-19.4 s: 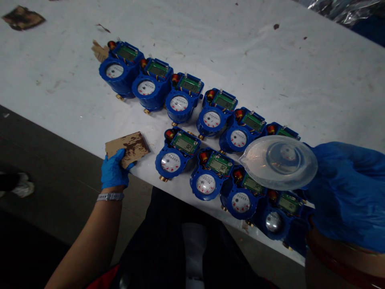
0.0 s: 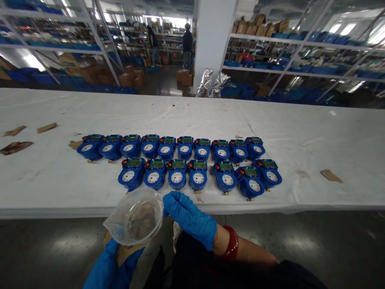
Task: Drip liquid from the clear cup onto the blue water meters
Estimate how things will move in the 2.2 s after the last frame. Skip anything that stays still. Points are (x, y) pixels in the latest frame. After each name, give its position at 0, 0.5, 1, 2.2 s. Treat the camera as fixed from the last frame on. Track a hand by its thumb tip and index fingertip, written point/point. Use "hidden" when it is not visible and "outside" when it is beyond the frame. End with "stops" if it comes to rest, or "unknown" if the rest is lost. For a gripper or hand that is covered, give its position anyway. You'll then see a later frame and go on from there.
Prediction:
clear plastic measuring cup: (135, 216) outside (213, 248) (208, 229)
stained cardboard piece: (125, 249) outside (189, 279) (198, 263)
left hand: (138, 242)/(130, 221) outside/(148, 267) (198, 259)/(182, 233) (199, 245)/(189, 235)

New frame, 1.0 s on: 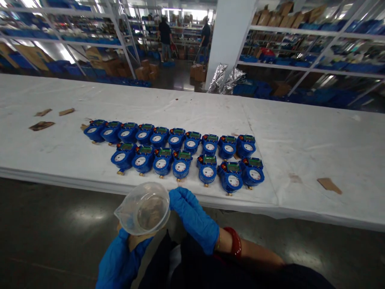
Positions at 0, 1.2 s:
clear plastic measuring cup: (146, 209) (162, 202)
stained cardboard piece: (137, 237) (150, 229)
left hand: (149, 225)/(143, 204) (155, 216)/(151, 208)
right hand: (172, 199)/(171, 199) (181, 189)/(181, 187)

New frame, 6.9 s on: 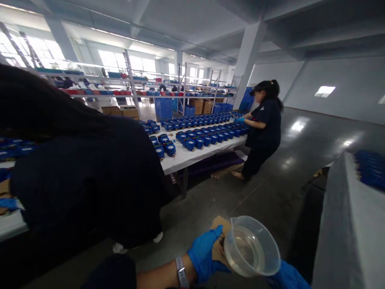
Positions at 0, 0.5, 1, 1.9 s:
stained cardboard piece: (221, 239) (219, 186) (212, 159) (207, 144)
left hand: (219, 226)/(234, 235) (217, 180)/(225, 182) (211, 154)/(214, 156) (205, 139)/(200, 142)

